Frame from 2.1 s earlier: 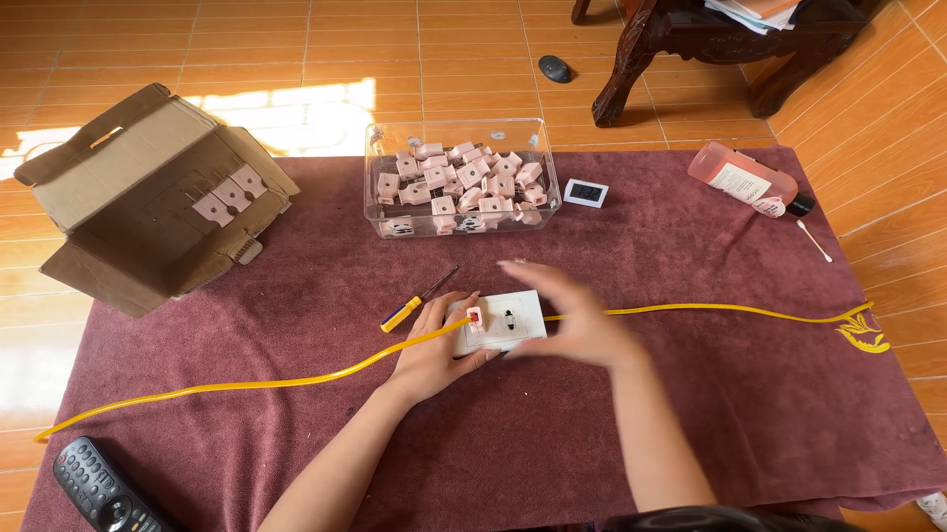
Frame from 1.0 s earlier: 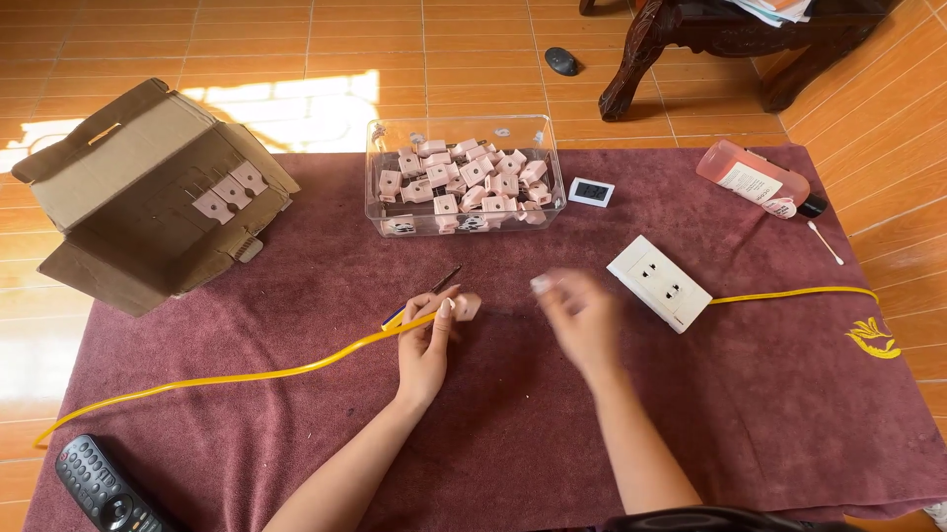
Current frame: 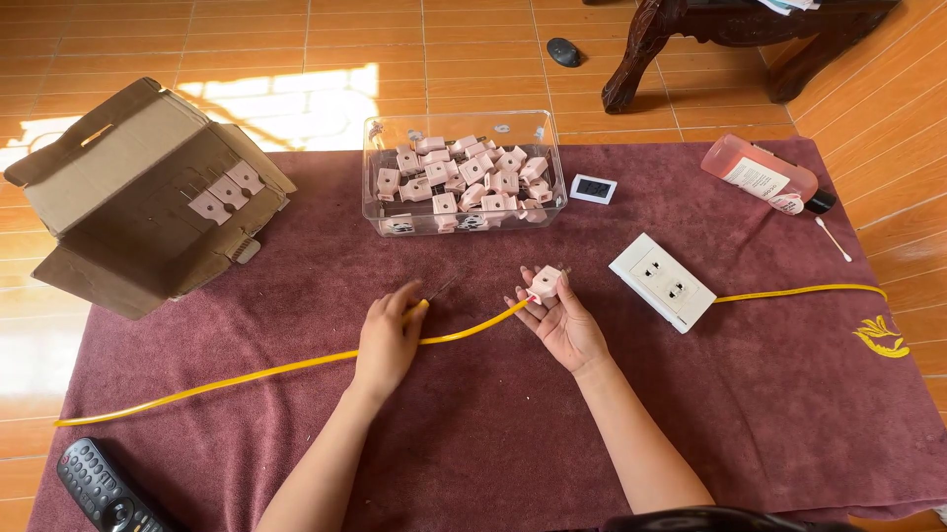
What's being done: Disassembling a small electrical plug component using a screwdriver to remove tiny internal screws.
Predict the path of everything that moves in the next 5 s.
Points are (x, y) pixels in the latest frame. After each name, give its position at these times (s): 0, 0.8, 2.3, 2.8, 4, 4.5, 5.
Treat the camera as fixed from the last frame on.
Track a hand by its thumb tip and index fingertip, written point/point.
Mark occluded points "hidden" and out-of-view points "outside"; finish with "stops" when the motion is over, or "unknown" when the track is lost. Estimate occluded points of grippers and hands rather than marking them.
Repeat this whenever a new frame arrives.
yellow-handled screwdriver: (422, 306) (449, 316) (446, 311) (445, 314) stops
pink plug casing half: (546, 282) (525, 297) (515, 303) stops
left hand: (422, 314)/(417, 280) (447, 328)/(465, 319) (445, 309)/(450, 321) (442, 313)/(450, 316) (444, 320)/(451, 309) (449, 325)/(454, 308) (437, 309)/(446, 318)
right hand: (566, 273)/(537, 266) (535, 295)/(523, 277) (521, 301)/(518, 279) stops

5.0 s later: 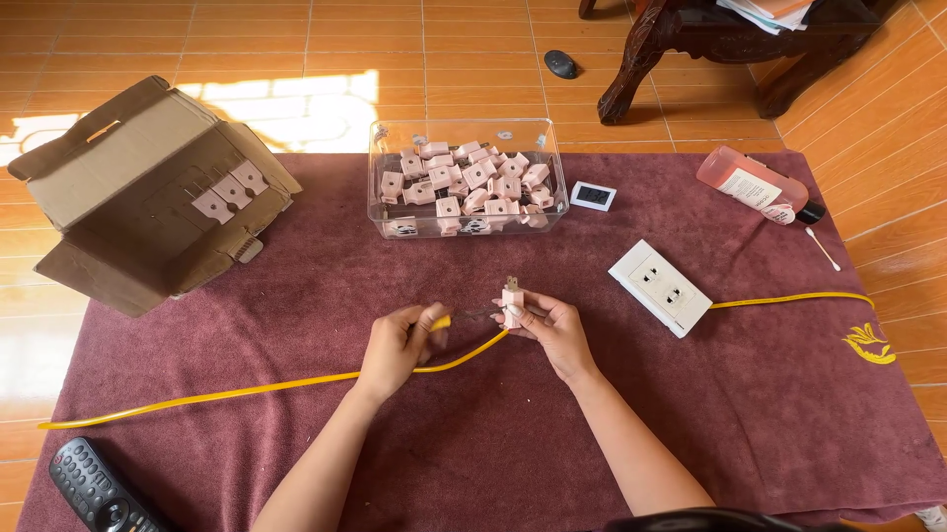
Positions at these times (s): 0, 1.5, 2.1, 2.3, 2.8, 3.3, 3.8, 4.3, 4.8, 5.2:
yellow-handled screwdriver: (442, 322) (447, 319) (446, 319) (447, 315) (447, 319) (443, 328) (443, 328) (449, 327) (468, 361) (474, 368)
pink plug casing half: (512, 307) (517, 307) (514, 306) (515, 307) (515, 309) (511, 312) (511, 312) (518, 308) (514, 310) (524, 333)
left hand: (437, 312)/(446, 321) (446, 322)/(450, 319) (445, 326)/(450, 314) (445, 324)/(453, 313) (447, 327)/(455, 314) (437, 315)/(444, 328) (434, 312)/(442, 328) (455, 335)/(452, 328) (471, 373)/(464, 357) (474, 372)/(467, 361)
right hand: (514, 306)/(513, 288) (525, 303)/(514, 294) (526, 301)/(510, 285) (522, 304)/(510, 286) (519, 304)/(513, 286) (515, 308)/(510, 289) (515, 306)/(508, 291) (524, 303)/(510, 292) (528, 298)/(502, 291) (529, 293)/(498, 292)

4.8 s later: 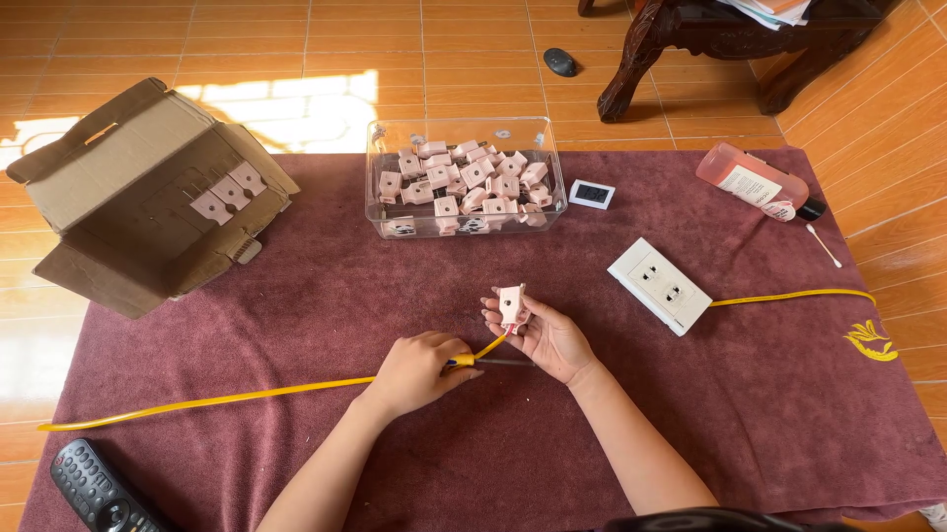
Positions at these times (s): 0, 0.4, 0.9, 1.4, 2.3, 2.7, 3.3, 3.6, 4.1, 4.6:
yellow-handled screwdriver: (468, 359) (473, 366) (466, 356) (462, 351) (457, 335) (453, 327) (449, 328) (444, 332) (442, 322) (444, 317)
pink plug casing half: (513, 307) (524, 331) (547, 291) (562, 278) stops
pink plug casing half: (509, 303) (504, 306) (544, 300) (562, 300) (593, 299) stops
metal plug prong: hidden hidden (518, 281) (514, 277) (522, 304) (519, 312) (519, 313) (517, 316) (516, 312) (516, 303)
left hand: (471, 371)/(464, 355) (474, 370)/(467, 359) (468, 357)/(460, 349) (465, 349)/(457, 344) (464, 342)/(460, 326) (455, 332)/(457, 317) (457, 339)/(458, 318) (449, 333)/(454, 325) (437, 312)/(442, 324) (445, 327)/(449, 310)
right hand: (528, 295)/(501, 289) (529, 291)/(498, 290) (546, 281)/(530, 288) (561, 279)/(558, 288) (532, 295)/(523, 286) (529, 301)/(524, 297) (523, 302)/(521, 309) (520, 305)/(520, 310) (523, 302)/(519, 301) (525, 302)/(521, 296)

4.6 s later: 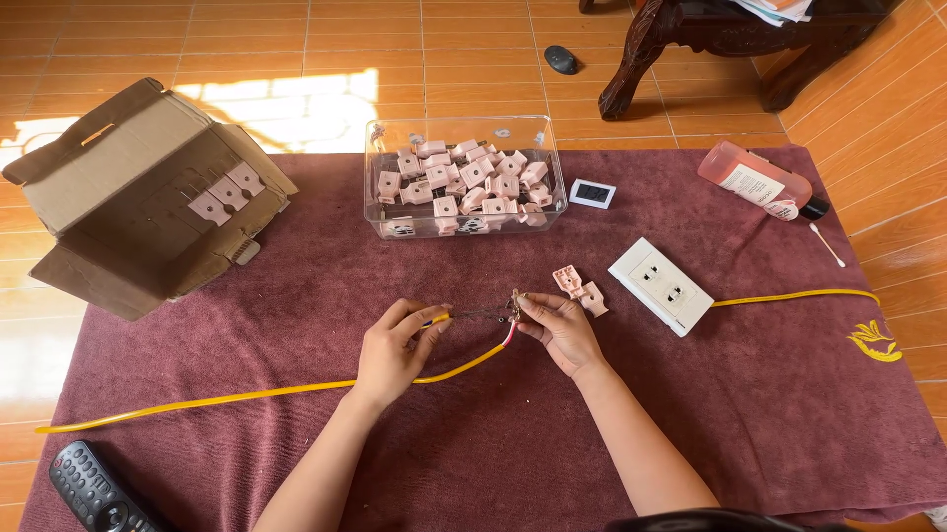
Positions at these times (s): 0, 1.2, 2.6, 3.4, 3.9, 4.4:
yellow-handled screwdriver: (442, 316) (442, 328) (467, 367) (464, 369) (464, 368) (456, 359)
metal plug prong: (515, 303) (514, 313) (513, 307) (532, 319) (485, 342) (485, 342)
left hand: (444, 326)/(448, 309) (447, 333)/(451, 317) (462, 367)/(456, 358) (464, 360)/(458, 357) (464, 363)/(458, 353) (446, 354)/(445, 344)

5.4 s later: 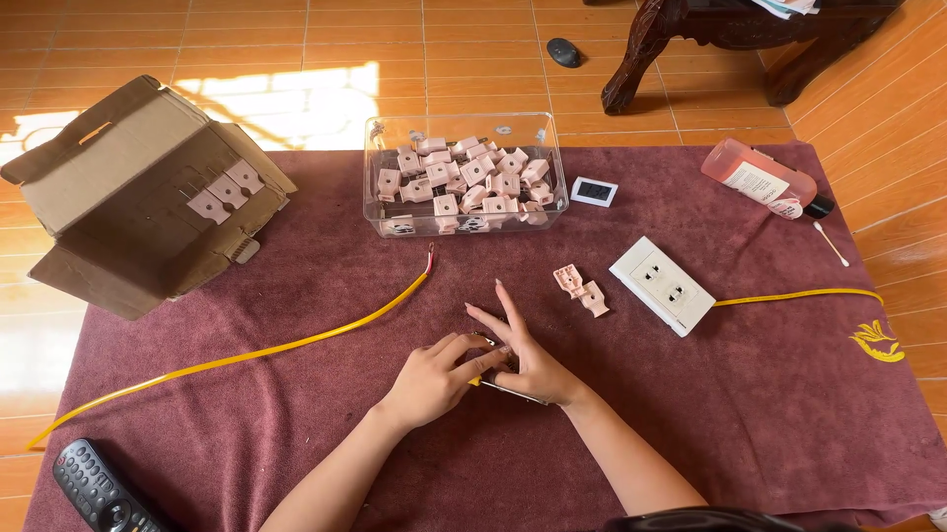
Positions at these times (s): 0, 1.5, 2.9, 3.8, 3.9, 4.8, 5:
yellow-handled screwdriver: (475, 380) (454, 367) (443, 341) (451, 341) (453, 341) (449, 353) (450, 354)
pink plug casing half: (568, 278) (562, 282) (505, 337) (499, 347) (499, 347) (499, 354) (498, 359)
pink plug casing half: (593, 299) (584, 295) (536, 292) stops
left hand: (475, 367)/(498, 355) (466, 352)/(463, 355) (464, 344)/(465, 342) (471, 348)/(469, 345) stops
right hand: (497, 377)/(504, 286) (565, 302)/(579, 274) (486, 344)/(480, 339) (479, 353)/(485, 362) (478, 355)/(485, 363) (477, 365)/(487, 375) (478, 361)/(489, 376)

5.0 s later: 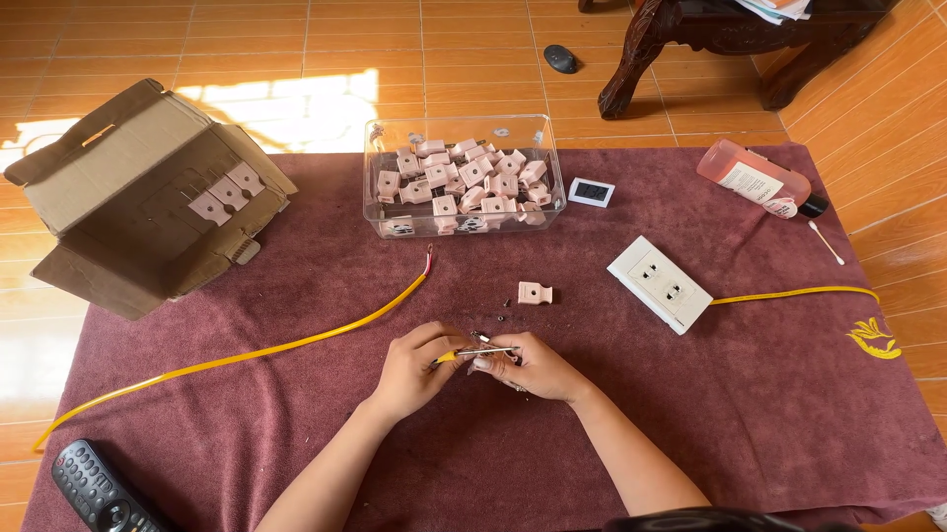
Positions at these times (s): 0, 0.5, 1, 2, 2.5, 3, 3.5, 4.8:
yellow-handled screwdriver: (450, 355) (451, 359) (450, 353) (453, 323) (462, 345) (461, 342) (459, 333) (460, 332)
pink plug casing half: (497, 359) (496, 364) (495, 363) (532, 300) (533, 305) stops
left hand: (467, 352)/(468, 349) (465, 352)/(467, 352) (467, 352)/(468, 348) (461, 338)/(460, 306) (465, 353)/(469, 338) (462, 343)/(468, 336) (451, 333)/(459, 316) (454, 335)/(464, 313)
right hand: (477, 362)/(488, 377) (479, 360)/(489, 377) (485, 352)/(486, 374) (524, 306)/(524, 291) (526, 312)/(527, 291) (529, 311)/(530, 291) (525, 315)/(524, 297) (526, 316)/(525, 301)

